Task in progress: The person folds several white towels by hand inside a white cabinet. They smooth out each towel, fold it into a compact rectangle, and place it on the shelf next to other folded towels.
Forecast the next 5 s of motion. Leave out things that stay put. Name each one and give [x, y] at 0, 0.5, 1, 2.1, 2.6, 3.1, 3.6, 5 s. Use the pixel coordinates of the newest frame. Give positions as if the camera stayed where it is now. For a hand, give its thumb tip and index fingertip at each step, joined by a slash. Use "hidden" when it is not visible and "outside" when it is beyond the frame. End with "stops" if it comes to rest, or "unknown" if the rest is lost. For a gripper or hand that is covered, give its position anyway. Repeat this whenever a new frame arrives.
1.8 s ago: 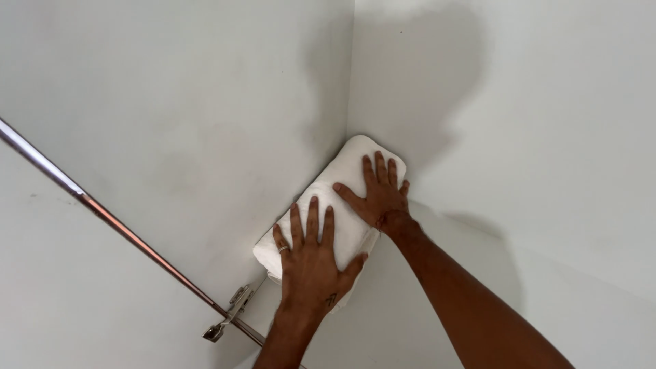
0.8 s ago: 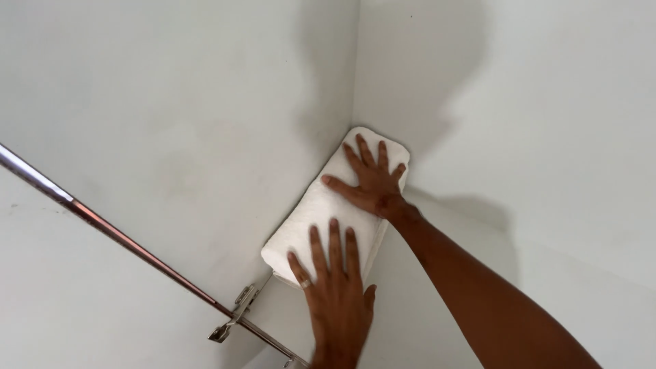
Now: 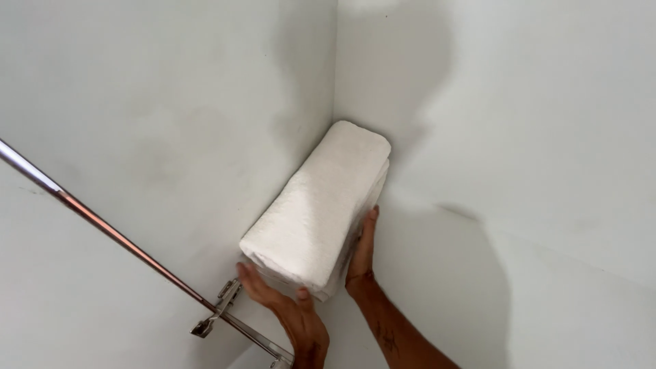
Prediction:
right hand: [351, 225]/[371, 189] [373, 298]/[394, 257] [294, 283]/[328, 241] [296, 303]/[307, 270] [287, 309]/[295, 271] [271, 305]/[285, 281] [281, 312]/[285, 272] outside

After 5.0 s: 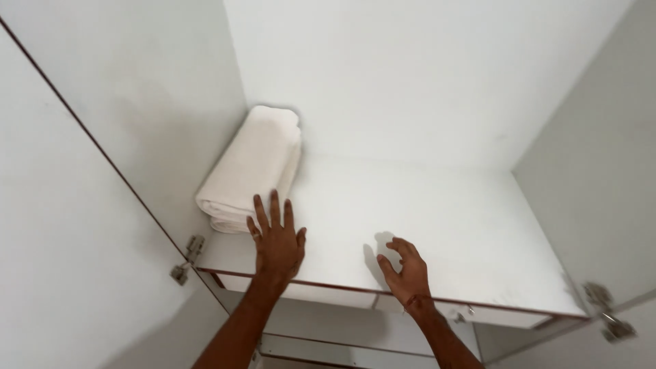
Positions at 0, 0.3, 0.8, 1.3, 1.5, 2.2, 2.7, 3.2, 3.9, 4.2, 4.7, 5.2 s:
left hand: [305, 233]/[289, 202] [409, 302]/[395, 269] outside outside outside outside outside outside outside outside outside outside
right hand: [381, 257]/[388, 246] [461, 316]/[461, 309] outside outside outside outside outside outside outside outside outside outside

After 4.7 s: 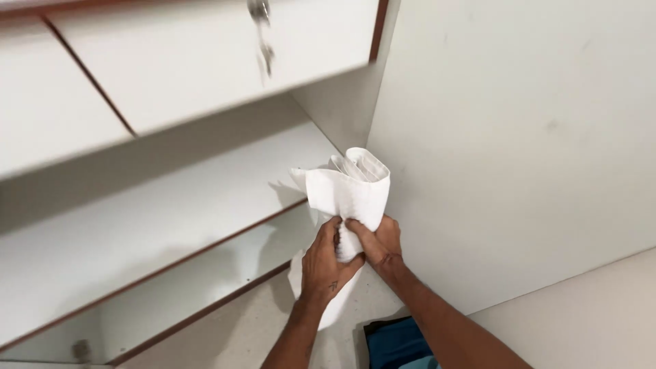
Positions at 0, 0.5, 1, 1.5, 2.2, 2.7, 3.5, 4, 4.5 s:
white towel with ribbed border: [340, 220] [330, 213] [289, 109] [225, 29] [183, 54] [215, 79] [212, 69] [188, 62] [203, 67]
left hand: [364, 256]/[336, 218] [304, 201]/[274, 181] [93, 34]/[177, 111] outside/[154, 5] outside [119, 23]/outside outside/[136, 5] outside outside
right hand: [347, 224]/[354, 222] [362, 141]/[349, 143] outside outside outside [276, 28]/[291, 31] outside outside outside

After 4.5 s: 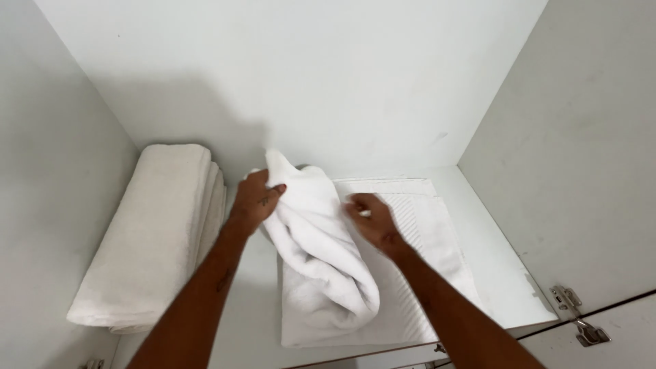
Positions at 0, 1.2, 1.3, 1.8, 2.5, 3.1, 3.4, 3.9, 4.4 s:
white towel with ribbed border: [364, 266] [327, 278] [329, 285] [336, 279] [277, 275] [312, 309] [315, 317] [322, 318] [312, 254]
left hand: [283, 184]/[274, 183] [201, 155]/[199, 161] [227, 151]/[234, 144] [174, 201]/[191, 187] outside/[1, 281] outside outside [9, 364]/[14, 321] [108, 173]/[65, 149]
right hand: [345, 212]/[350, 203] [383, 210]/[396, 179] [344, 209]/[353, 165] [323, 243]/[324, 220] [426, 284]/[410, 255] outside outside outside/[560, 334] [450, 177]/[445, 152]

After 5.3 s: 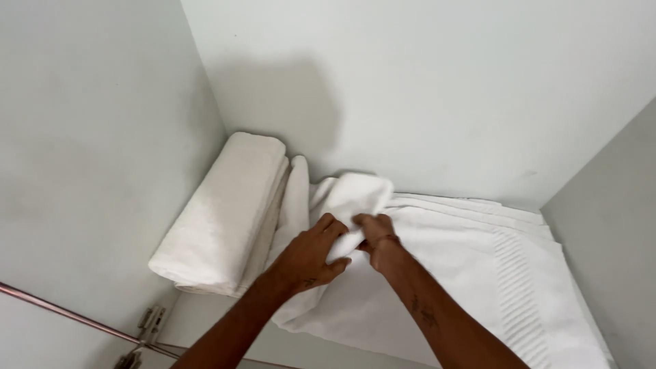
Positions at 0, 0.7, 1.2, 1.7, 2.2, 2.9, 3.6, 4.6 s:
white towel with ribbed border: [425, 277] [397, 259] [415, 261] [412, 257] [414, 268] [417, 286] [441, 304] [433, 305]
left hand: [342, 262]/[343, 236] [270, 277]/[247, 256] [330, 346]/[319, 327] [334, 280]/[315, 268] [316, 251]/[276, 236] [302, 206]/[304, 205] [358, 256]/[355, 199] [329, 218]/[333, 211]
right hand: [353, 213]/[353, 221] [415, 157]/[417, 156] [344, 204]/[350, 196] [308, 229]/[331, 190] [333, 201]/[339, 208] [345, 201]/[346, 203] [380, 202]/[376, 210] [351, 244]/[354, 215]

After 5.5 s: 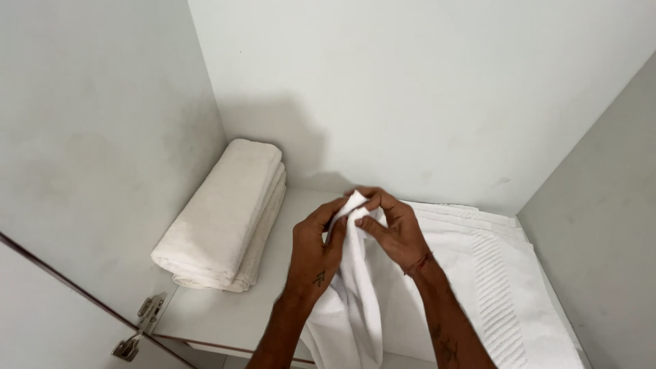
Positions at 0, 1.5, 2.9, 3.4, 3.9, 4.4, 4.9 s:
white towel with ribbed border: [436, 287] [485, 206] [439, 221] [427, 257] [468, 265] [483, 259] [419, 232]
left hand: [348, 218]/[351, 201] [325, 27]/[319, 43] [354, 81]/[359, 86] [353, 100]/[355, 102] [386, 206]/[369, 182] [414, 147]/[410, 155] [366, 135]/[359, 128]
right hand: [353, 221]/[358, 217] outside [585, 131]/[588, 128] [572, 176]/[550, 183] [607, 166]/[582, 162] outside [540, 141]/[543, 146]

